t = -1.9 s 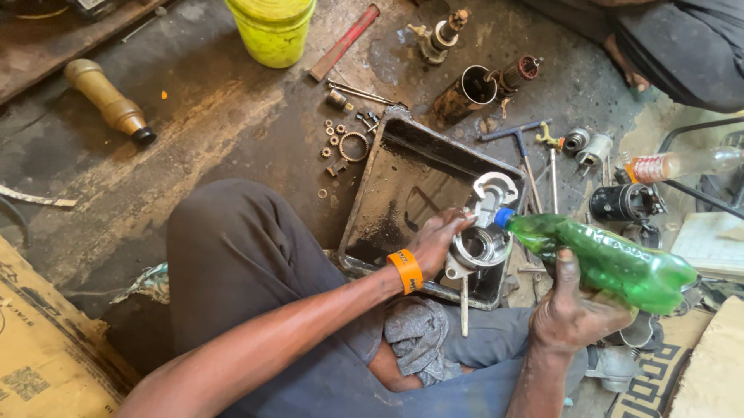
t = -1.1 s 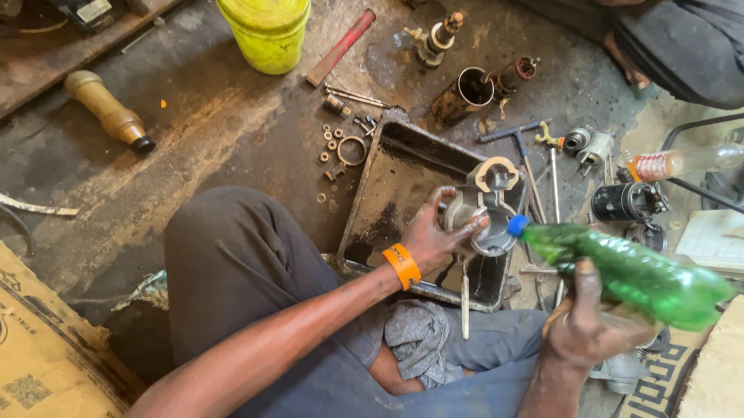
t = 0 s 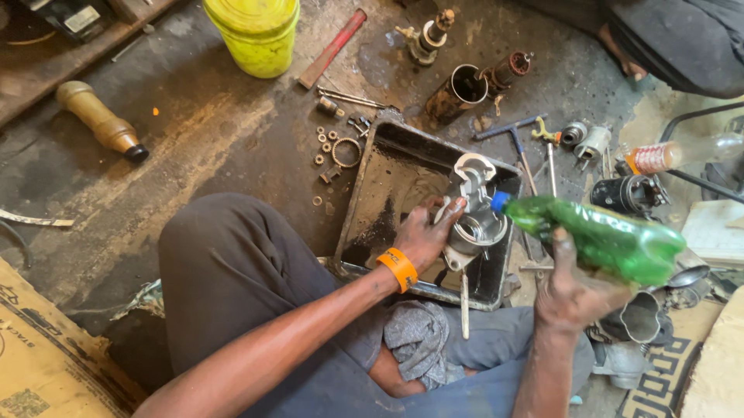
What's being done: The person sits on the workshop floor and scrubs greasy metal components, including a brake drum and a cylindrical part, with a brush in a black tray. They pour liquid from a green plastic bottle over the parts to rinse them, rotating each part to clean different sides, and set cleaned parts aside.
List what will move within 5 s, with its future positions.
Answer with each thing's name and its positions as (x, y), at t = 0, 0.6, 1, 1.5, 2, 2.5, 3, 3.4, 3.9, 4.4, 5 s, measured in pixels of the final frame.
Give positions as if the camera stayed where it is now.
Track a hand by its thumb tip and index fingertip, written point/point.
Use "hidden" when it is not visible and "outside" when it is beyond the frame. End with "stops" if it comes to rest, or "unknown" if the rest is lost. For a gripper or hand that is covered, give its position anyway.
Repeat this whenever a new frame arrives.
green plastic bottle with blue cap: (595, 236) (601, 235) (544, 219) (528, 215) (647, 284) (637, 300) (606, 298) (597, 281) (578, 275) (664, 225) (685, 240)
silver cast metal housing: (474, 211) (470, 202) (474, 198) (545, 205) (465, 241) (486, 241) (488, 232) (482, 227) (477, 218) (484, 225) (489, 216)
left hand: (463, 206)/(443, 201) (474, 218)/(443, 188) (451, 229)/(465, 161) (487, 222)/(544, 209) (452, 242)/(446, 220) (471, 237)/(467, 227) (479, 236)/(465, 218) (479, 231)/(454, 210) (470, 220)/(447, 205) (479, 240)/(451, 211) (463, 246)/(487, 227)
right hand: (561, 234)/(613, 222) (578, 245)/(597, 226) (536, 228)/(539, 213) (519, 223)/(519, 210) (619, 292)/(654, 271) (593, 287)/(683, 284) (571, 292)/(620, 275) (568, 281)/(634, 260) (550, 270)/(601, 256) (622, 227)/(693, 207) (643, 238)/(692, 220)

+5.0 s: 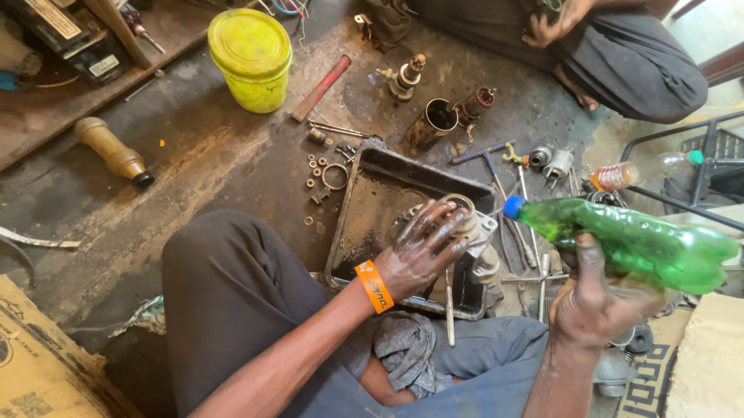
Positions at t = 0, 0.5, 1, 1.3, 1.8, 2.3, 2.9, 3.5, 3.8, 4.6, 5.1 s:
green plastic bottle with blue cap: (624, 239) (617, 251) (600, 246) (578, 234) (579, 253) (560, 255) (528, 250) (532, 247) (520, 241) (507, 244) (504, 237)
silver cast metal housing: (465, 232) (468, 244) (470, 244) (466, 244) (429, 237) (443, 230) (439, 231) (435, 229) (431, 227) (406, 207) (486, 208)
left hand: (444, 262)/(464, 243) (447, 281)/(473, 268) (450, 279)/(476, 267) (452, 274)/(466, 258) (421, 235)/(417, 220) (433, 229)/(425, 222) (433, 230)/(416, 221) (430, 228)/(415, 221) (427, 229)/(409, 218) (405, 237)/(393, 184) (450, 234)/(508, 203)
right hand: (590, 240)/(630, 222) (582, 250)/(614, 237) (569, 244)/(619, 228) (555, 237)/(593, 221) (557, 255)/(593, 236) (538, 260)/(575, 241) (509, 255)/(533, 238) (509, 255)/(532, 242) (502, 245)/(524, 230) (503, 255)/(505, 241) (500, 244)/(502, 233)

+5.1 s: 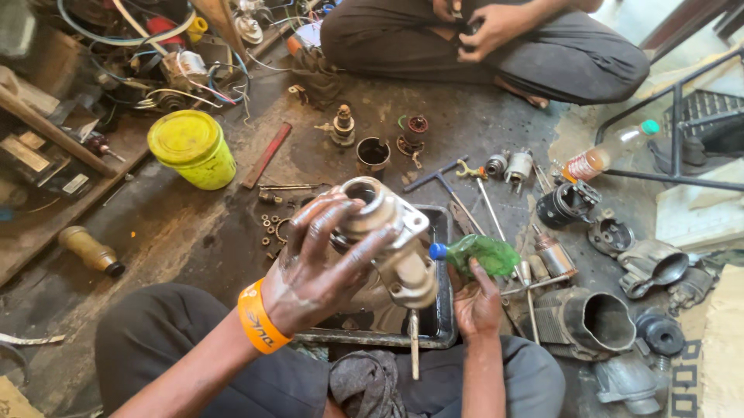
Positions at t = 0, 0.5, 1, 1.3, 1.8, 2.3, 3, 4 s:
green plastic bottle with blue cap: (479, 254) (477, 257) (513, 261) (518, 274) (485, 281) (511, 297) (504, 277) (520, 249)
silver cast metal housing: (386, 235) (355, 243) (379, 264) (405, 276) (419, 282) (419, 275) (415, 271) (419, 269)
left hand: (369, 266)/(391, 227) (352, 262)/(367, 249) (367, 263)/(368, 254) (395, 281)/(397, 270) (406, 278)/(418, 278) (406, 270)/(411, 286) (402, 259)/(414, 278) (402, 293)/(410, 268)
right hand: (476, 263)/(476, 250) (473, 265)/(473, 253) (503, 271)/(511, 246) (492, 283)/(518, 255) (460, 287)/(493, 258) (485, 306)/(525, 277) (479, 285)/(511, 259) (495, 252)/(532, 226)

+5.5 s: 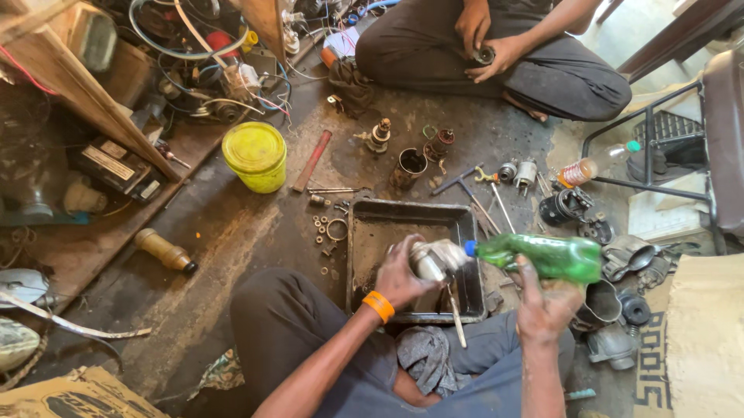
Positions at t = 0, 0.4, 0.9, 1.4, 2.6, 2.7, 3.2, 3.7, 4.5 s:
green plastic bottle with blue cap: (541, 255) (545, 253) (506, 248) (500, 252) (473, 272) stops
silver cast metal housing: (436, 259) (437, 262) (432, 260) (418, 259) (471, 235) (433, 252) (398, 271) (326, 206) (280, 220)
left hand: (434, 283)/(421, 242) (428, 262)/(424, 246) (426, 260)/(419, 245) (415, 270)/(395, 243) (404, 265)/(396, 260) (383, 278)/(396, 265) (379, 275)/(361, 270) (311, 227)/(270, 186) (271, 199)/(262, 177)
right hand: (522, 257)/(547, 239) (525, 259)/(549, 242) (489, 254)/(508, 240) (488, 258)/(499, 246) (470, 279)/(468, 270) stops

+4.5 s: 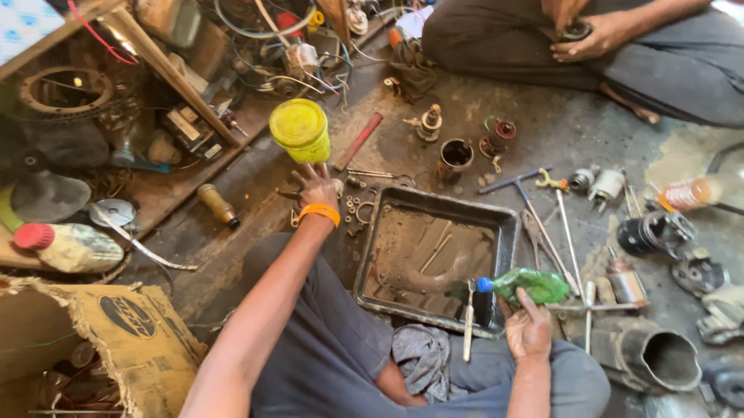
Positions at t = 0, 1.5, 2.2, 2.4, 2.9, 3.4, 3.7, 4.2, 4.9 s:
green plastic bottle with blue cap: (528, 286) (530, 289) (529, 288) (531, 289) (536, 293) (584, 339) (623, 353) (581, 327) (577, 332)
silver cast metal housing: (314, 194) (321, 222) (298, 208) stops
dark hollow metal cylinder: (453, 161) (453, 161) (453, 161) (453, 161) (453, 161) (448, 153) (430, 245) (448, 248) (445, 241)
left hand: (325, 175)/(321, 153) (342, 225)/(327, 222) (304, 205)/(281, 182) (302, 193)/(274, 158) (458, 185)/(437, 132) (464, 158)/(420, 119) (443, 238)/(420, 226) (454, 263)/(431, 211) (444, 261)/(436, 220)
right hand: (523, 293)/(524, 281) (526, 295)/(528, 282) (524, 296)/(526, 284) (526, 298)/(526, 285) (531, 306)/(528, 291) (582, 337)/(602, 327) (630, 342)/(646, 325) (580, 332)/(598, 304) (489, 300)/(499, 281)

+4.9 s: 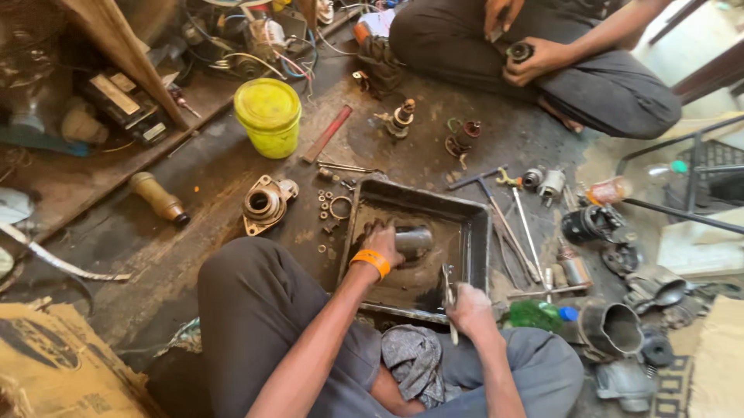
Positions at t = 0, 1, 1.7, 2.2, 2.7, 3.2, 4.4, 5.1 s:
pale-handled cleaning brush: (450, 304) (437, 260) (423, 270) (424, 254) (419, 260) (433, 248) stops
right hand: (447, 298)/(455, 279) (443, 279)/(442, 269) (425, 283)/(419, 281) (424, 277)/(417, 270) (429, 283)/(422, 281) (428, 274)/(429, 274) (445, 277)/(444, 269) (433, 280)/(430, 282)

